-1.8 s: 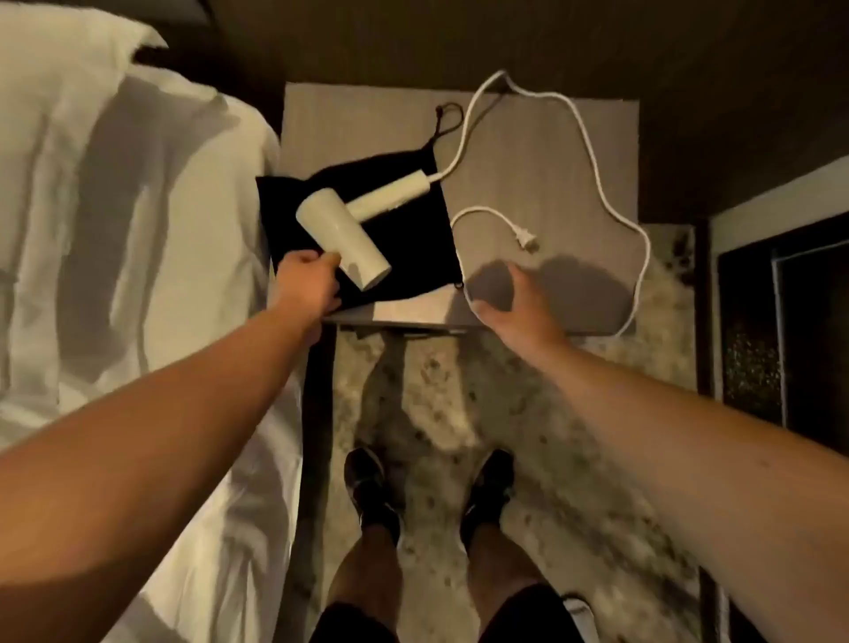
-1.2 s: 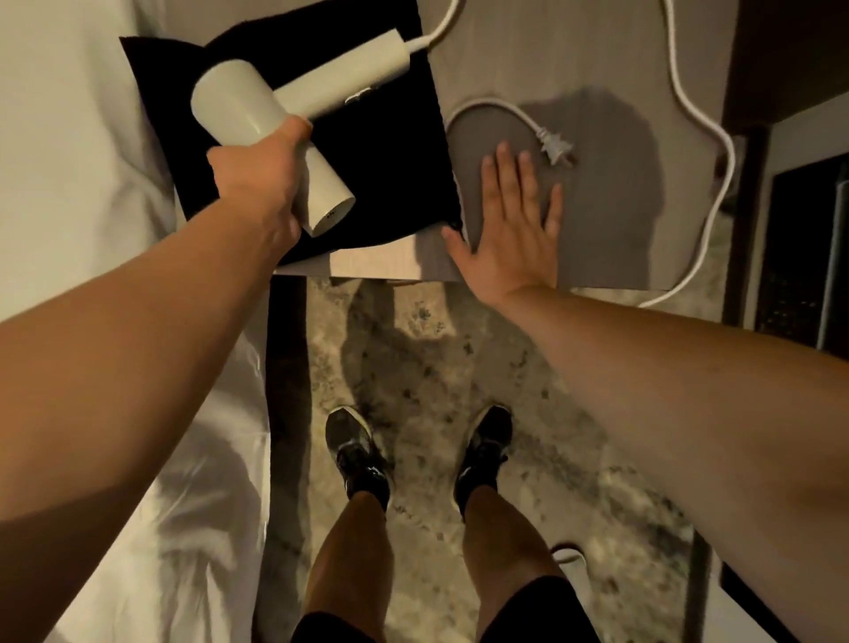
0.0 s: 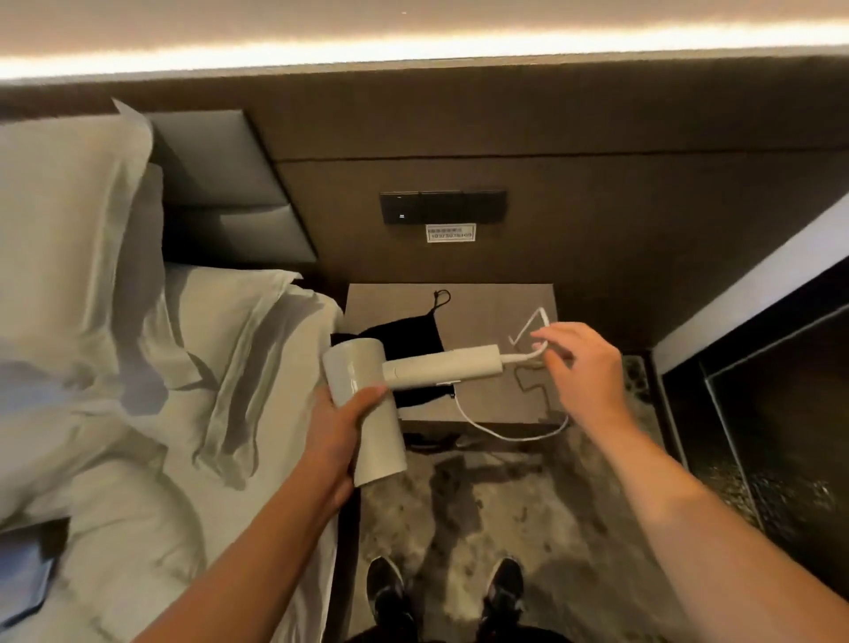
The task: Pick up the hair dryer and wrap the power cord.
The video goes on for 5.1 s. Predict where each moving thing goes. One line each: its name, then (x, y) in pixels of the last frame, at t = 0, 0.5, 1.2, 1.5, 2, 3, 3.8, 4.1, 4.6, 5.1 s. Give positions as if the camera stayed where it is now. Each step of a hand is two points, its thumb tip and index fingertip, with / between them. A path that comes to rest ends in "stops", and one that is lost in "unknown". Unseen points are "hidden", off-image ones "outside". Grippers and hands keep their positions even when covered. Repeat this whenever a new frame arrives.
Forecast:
white hair dryer with power cord: (378, 375) (365, 392) (312, 343) (318, 349) (370, 393) (346, 445) (340, 387) (340, 382) (345, 383) (333, 384)
left hand: (385, 391)/(363, 379) (360, 422)/(361, 383) (307, 356)/(310, 346) (322, 358)/(293, 339) (384, 390)/(321, 354) (300, 506)/(367, 401) (331, 421)/(316, 353) (332, 417)/(310, 343) (355, 402)/(320, 327) (299, 423)/(342, 326)
right hand: (545, 351)/(533, 336) (593, 381)/(590, 384) (595, 460)/(566, 461) (571, 451)/(551, 470) (490, 446)/(487, 482) (432, 390)/(418, 402) (419, 432)/(412, 467) (424, 423)/(428, 458) (438, 388)/(437, 388) (429, 353)/(433, 352)

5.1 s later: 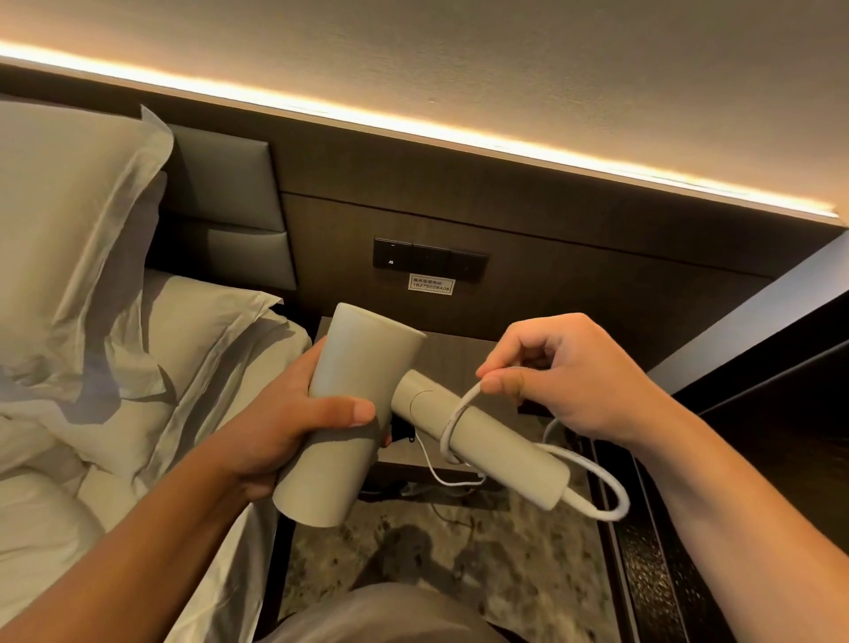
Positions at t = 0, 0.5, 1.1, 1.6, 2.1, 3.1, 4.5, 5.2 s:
white hair dryer with power cord: (391, 396) (412, 361) (420, 355) (369, 340) (412, 426) (449, 452) (372, 384) (393, 440)
left hand: (379, 423)/(382, 350) (395, 386)/(424, 343) (421, 379)/(420, 343) (389, 358)/(344, 331) (426, 444)/(375, 370) (427, 503)/(450, 378) (387, 398)/(356, 371) (383, 470)/(380, 379)
right hand: (473, 379)/(476, 380) (520, 349)/(491, 354) (491, 391)/(478, 379) (465, 426)/(436, 432) (486, 450)/(474, 480) (543, 420)/(533, 420) (472, 449)/(461, 454) (475, 481)/(515, 454)

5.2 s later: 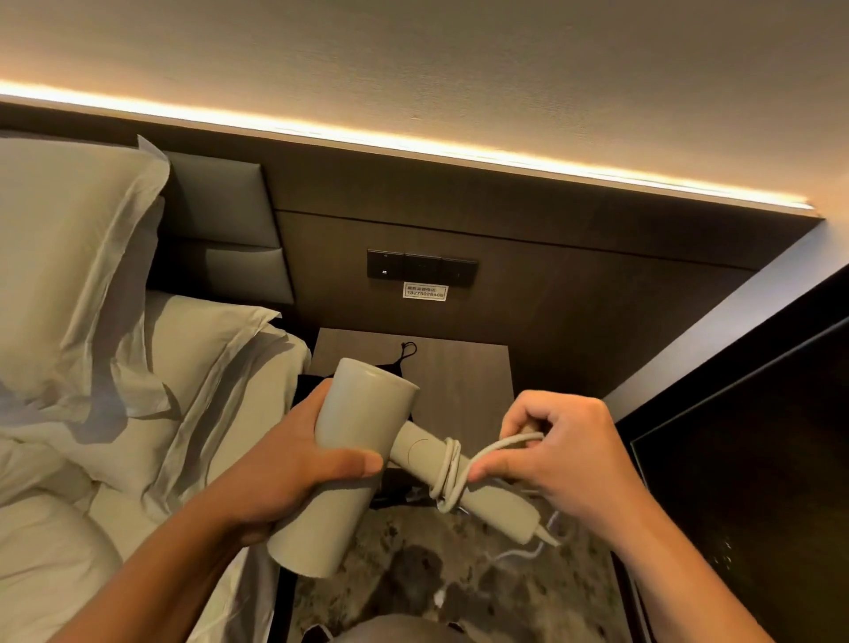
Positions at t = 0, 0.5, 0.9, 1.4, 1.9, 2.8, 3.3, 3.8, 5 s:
white hair dryer with power cord: (386, 441) (378, 454) (365, 437) (357, 414) (312, 390) (313, 431) (350, 449) (405, 440) (511, 396)
left hand: (377, 469)/(373, 386) (363, 484)/(380, 413) (346, 473)/(383, 428) (351, 443)/(377, 407) (316, 398)/(333, 402) (328, 453)/(279, 395) (331, 475)/(352, 381) (384, 476)/(409, 407) (526, 423)/(505, 411)
right hand: (462, 475)/(501, 449) (459, 442)/(468, 437) (453, 418)/(446, 430) (453, 436)/(451, 422) (421, 425)/(396, 416) (410, 450)/(392, 466) (447, 467)/(466, 468) (502, 449)/(508, 445) (584, 403)/(569, 401)

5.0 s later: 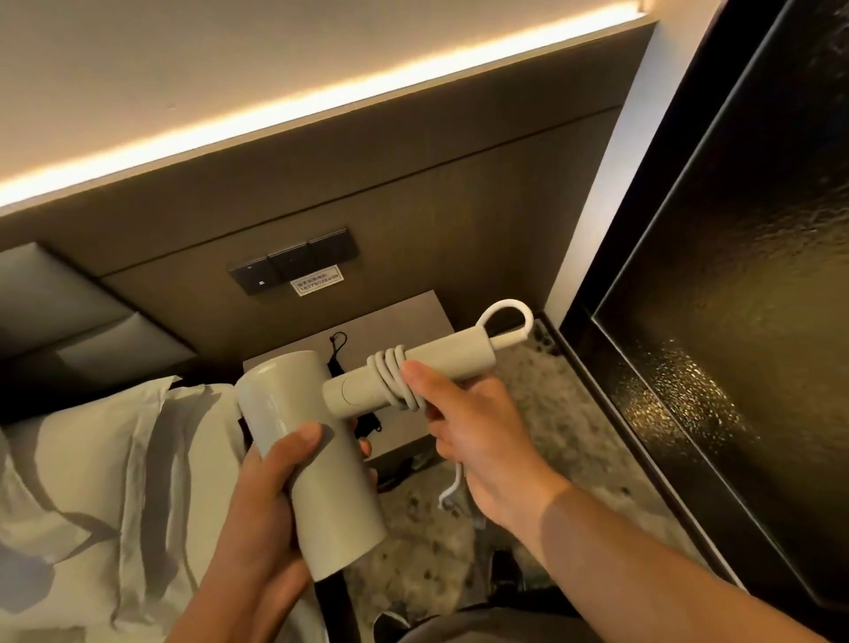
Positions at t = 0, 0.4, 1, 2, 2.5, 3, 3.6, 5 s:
white hair dryer with power cord: (324, 406) (384, 375) (366, 384) (100, 551) (19, 545) (109, 483) (102, 507) (168, 499)
left hand: (332, 437)/(349, 410) (410, 404)/(347, 361) (400, 410)/(309, 370) (83, 617)/(95, 450) outside/(166, 488) (95, 520)/(211, 466) (94, 551)/(61, 491) (184, 508)/(104, 487)
right hand: (399, 377)/(400, 374) (474, 349)/(459, 369) (493, 402)/(477, 392) (236, 582)/(241, 474) (73, 472)/(76, 446) (171, 428)/(194, 367) (211, 434)/(240, 455) (275, 473)/(237, 433)

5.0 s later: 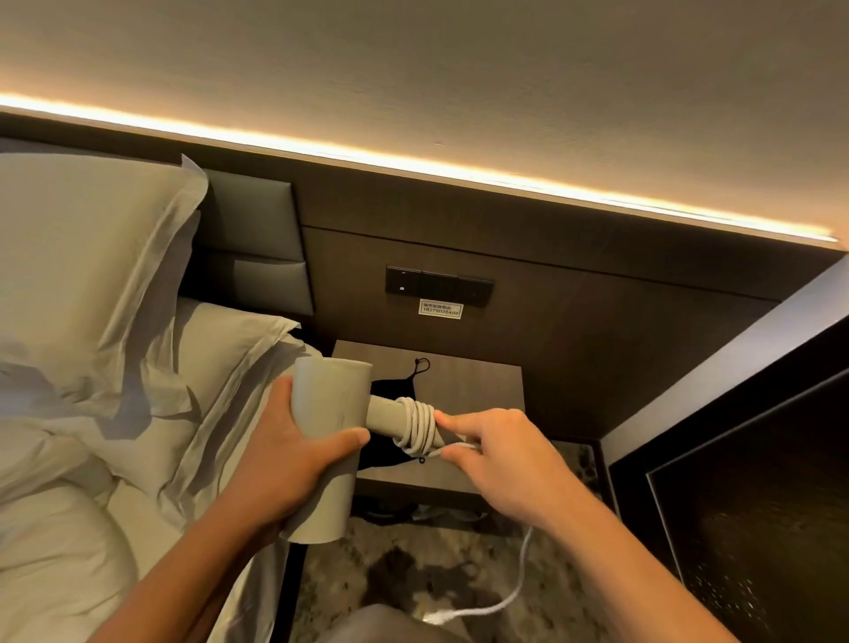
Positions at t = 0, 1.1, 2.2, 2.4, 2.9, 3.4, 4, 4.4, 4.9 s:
white hair dryer with power cord: (358, 416) (347, 454) (310, 432) (303, 429) (275, 432) (311, 441) (422, 446) (482, 465) (478, 410)
left hand: (371, 429)/(319, 381) (334, 484)/(363, 449) (313, 447)/(298, 417) (308, 449)/(284, 418) (281, 459)/(235, 416) (316, 474)/(269, 404) (427, 488)/(405, 396) (481, 507)/(470, 428) (486, 431)/(480, 407)
right hand: (438, 443)/(423, 397) (457, 434)/(439, 432) (400, 413)/(397, 400) (396, 406)/(392, 428) (373, 448)/(385, 490) (407, 460)/(406, 464) (532, 469)/(533, 455) (611, 482)/(595, 472) (611, 426)/(593, 395)

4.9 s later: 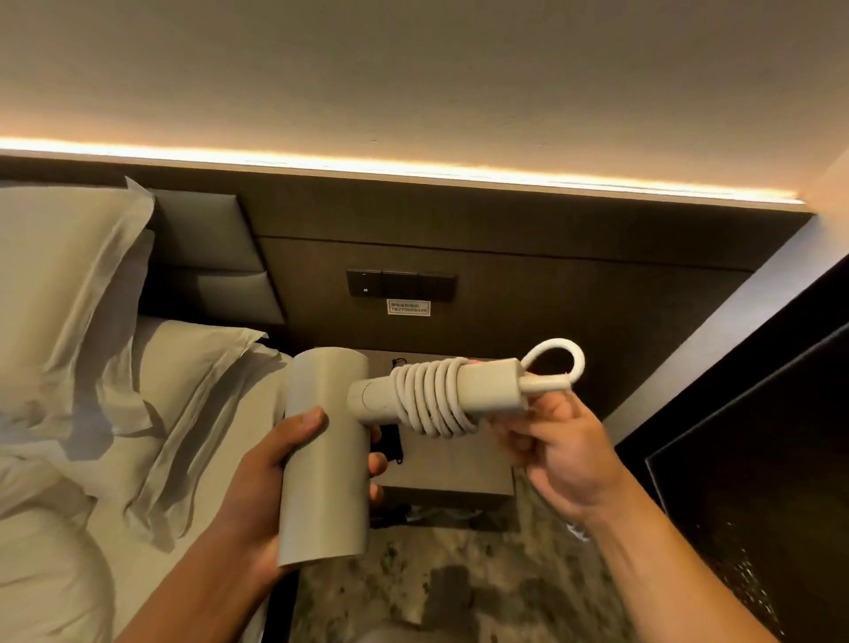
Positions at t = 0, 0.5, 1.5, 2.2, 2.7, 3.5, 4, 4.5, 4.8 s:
white hair dryer with power cord: (349, 407) (321, 412) (228, 439) (184, 460) (174, 455) (198, 459) (187, 450) stops
left hand: (331, 428)/(371, 403) (318, 421)/(349, 434) (229, 462)/(177, 412) (142, 489)/(206, 416) (160, 467)/(227, 458) (184, 469)/(242, 470) (176, 458)/(231, 465) (173, 441)/(244, 434) (175, 444)/(245, 439)
right hand: (494, 414)/(474, 384) (416, 388)/(411, 386) (324, 471)/(324, 507) (304, 482)/(308, 468) (303, 425)/(293, 430) (305, 436)/(306, 432) (333, 442)/(323, 435) (291, 437)/(294, 420) (334, 406)/(318, 405)

